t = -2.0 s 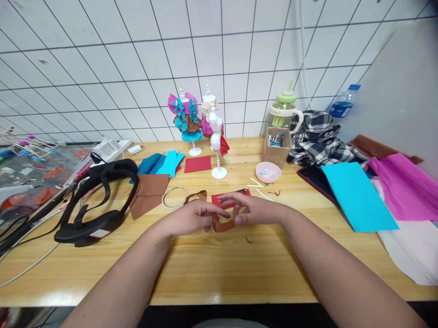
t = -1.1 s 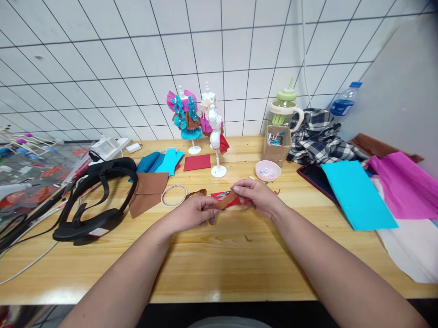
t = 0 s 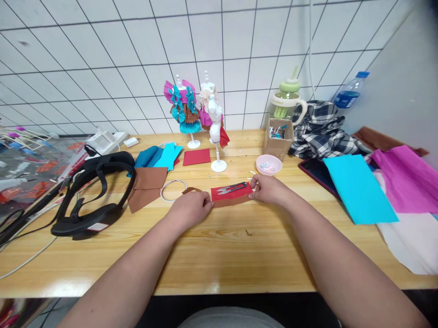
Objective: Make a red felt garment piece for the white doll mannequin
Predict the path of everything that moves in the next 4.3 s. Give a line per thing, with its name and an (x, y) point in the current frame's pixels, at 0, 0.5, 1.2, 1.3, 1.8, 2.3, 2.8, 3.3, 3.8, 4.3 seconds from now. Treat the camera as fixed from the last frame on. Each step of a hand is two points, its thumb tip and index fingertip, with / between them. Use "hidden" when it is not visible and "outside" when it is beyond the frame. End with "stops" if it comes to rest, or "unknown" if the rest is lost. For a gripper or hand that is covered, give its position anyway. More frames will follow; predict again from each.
brown felt strip: (224, 202) (226, 202) (227, 203) (226, 202) (226, 205) (221, 196) (201, 184) (203, 197) (202, 193) (208, 206)
red felt piece: (231, 192) (231, 192) (231, 192) (231, 192) (231, 192) (230, 190) (231, 170) (234, 181) (234, 171) (227, 190)
black thread snips: (232, 189) (232, 189) (232, 189) (232, 189) (232, 189) (234, 187) (241, 172) (244, 179) (245, 190) (238, 201)
left hand: (213, 203)/(206, 209) (214, 202)/(208, 207) (214, 202)/(208, 207) (212, 200)/(207, 205) (211, 206)/(204, 213) (212, 191)/(208, 201) (205, 182)/(203, 172) (207, 182)/(205, 167) (211, 185)/(207, 168) (222, 192)/(222, 182)
right hand: (250, 198)/(252, 190) (249, 198)/(252, 190) (249, 197)/(254, 191) (250, 198)/(255, 192) (253, 196)/(256, 192) (241, 186)/(239, 186) (246, 176)/(242, 171) (246, 177)/(246, 181) (241, 197)/(236, 171) (230, 204)/(221, 198)

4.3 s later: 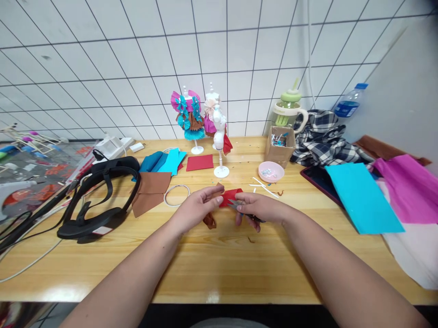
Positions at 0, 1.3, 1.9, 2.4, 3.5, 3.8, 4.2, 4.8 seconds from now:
brown felt strip: (211, 211) (216, 198) (226, 197) stops
black thread snips: (242, 207) (235, 196) (233, 203) (234, 204) (236, 206) (237, 204) stops
left hand: (226, 198)/(225, 187) (222, 198)/(221, 172) (231, 209)/(233, 183) (232, 210)/(233, 182) (234, 214)/(233, 182) (234, 213)/(230, 181) stops
right hand: (233, 210)/(224, 204) (235, 189)/(235, 207) (232, 195)/(235, 212) (230, 196)/(238, 213) (232, 197)/(239, 215) (233, 196)/(241, 214) (235, 195)/(244, 212) (236, 194)/(244, 212)

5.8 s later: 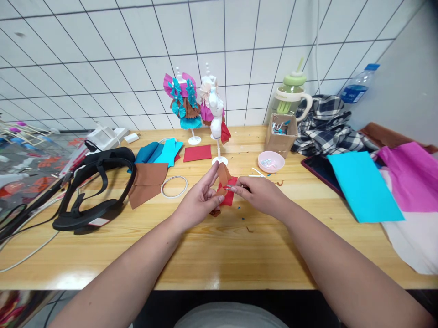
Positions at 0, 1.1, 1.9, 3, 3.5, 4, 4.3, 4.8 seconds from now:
brown felt strip: (223, 179) (226, 183) (174, 185) (163, 186) stops
red felt piece: (228, 194) (228, 194) (228, 194) (228, 194) (228, 194) (228, 194) (228, 194) (227, 183)
black thread snips: (234, 188) (233, 192) (235, 184) (224, 192) (227, 194) (225, 194) (223, 192) (228, 196)
left hand: (227, 199)/(217, 159) (230, 205)/(222, 166) (163, 167)/(163, 154) (225, 196)/(216, 208) (227, 197)/(217, 207) (226, 200)/(216, 214) (225, 197)/(214, 211) (227, 201)/(224, 209)
right hand: (231, 188)/(238, 195) (230, 189)/(238, 203) (232, 186)/(236, 189) (232, 183)/(229, 181) (234, 184)/(233, 186) (262, 165)/(264, 166) (263, 158)/(267, 172) (257, 168)/(244, 166)

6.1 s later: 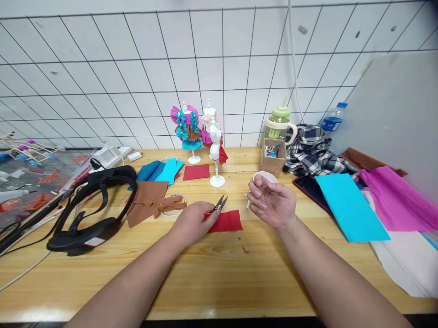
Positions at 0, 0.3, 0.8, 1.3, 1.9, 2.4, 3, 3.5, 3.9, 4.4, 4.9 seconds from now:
black thread snips: (219, 206) (219, 206) (219, 206) (218, 203) (218, 202) (243, 193) (227, 210) (229, 208) stops
left hand: (219, 211)/(209, 222) (219, 211)/(209, 223) (219, 211)/(210, 223) (218, 209)/(209, 221) (220, 208)/(216, 219) (231, 241)/(233, 222) (230, 247)/(235, 228) (218, 226)/(227, 217) (168, 201)/(167, 200) (151, 181)/(147, 173) (179, 204)/(170, 207)
right hand: (268, 186)/(261, 185) (268, 184)/(261, 185) (255, 189)/(252, 183) (253, 187)/(248, 191) (232, 201)/(237, 177) (237, 192)/(233, 192) (230, 205)/(225, 206) (231, 200)/(229, 195) (233, 199)/(235, 198) (233, 199)/(234, 202) (234, 200)/(233, 203)

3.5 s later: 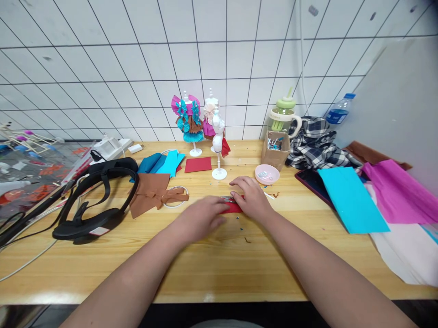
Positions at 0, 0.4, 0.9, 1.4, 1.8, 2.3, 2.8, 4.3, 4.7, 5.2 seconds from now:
brown felt strip: (166, 196) (166, 196) (166, 196) (172, 191) (150, 186) (129, 206) stops
thin white tape roll: (176, 196) (176, 196) (176, 196) (178, 190) (167, 162) (155, 164) (218, 187) (232, 193) (230, 192) (226, 198)
left hand: (221, 216)/(229, 208) (170, 193)/(168, 192) (152, 172)/(148, 165) (180, 196)/(173, 199) (175, 170)/(173, 170) (158, 162)/(160, 165) (221, 201)/(222, 198) (220, 205)/(230, 205) (217, 204)/(223, 212) (218, 207)/(219, 220)
right hand: (233, 191)/(231, 187) (235, 191)/(237, 190) (235, 191)/(236, 193) (236, 192)/(235, 195) (233, 194)/(233, 197) (233, 195)/(232, 198) (224, 204)/(221, 186) (247, 178)/(242, 187) (243, 181)/(236, 178) (232, 195)/(228, 197)

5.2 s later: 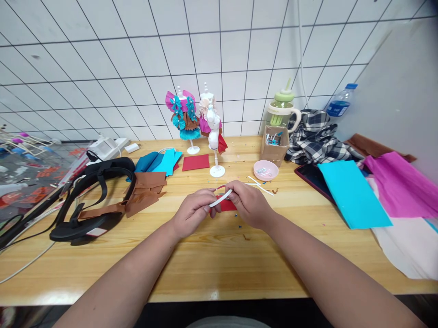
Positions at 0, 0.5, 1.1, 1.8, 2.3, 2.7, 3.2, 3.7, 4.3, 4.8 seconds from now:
thin white tape roll: (221, 197) (223, 192) (216, 187) (218, 189) (212, 189) (213, 190) (214, 191) (213, 190) (208, 188) (188, 174)
left hand: (213, 206)/(216, 219) (212, 205)/(223, 209) (215, 204)/(218, 211) (219, 201)/(222, 206) (220, 203)/(224, 204) (220, 203)/(226, 205) (221, 205)/(225, 208) (217, 202)/(223, 202) (207, 195)/(207, 200) (181, 176)/(185, 185)
right hand: (228, 193)/(225, 195) (235, 184)/(232, 189) (235, 187)/(230, 168) (228, 193)/(228, 181) (222, 198)/(224, 190) (223, 198)/(228, 188) (223, 199)/(229, 197) (230, 190)/(229, 192) (237, 184)/(238, 185) (242, 182)/(242, 186)

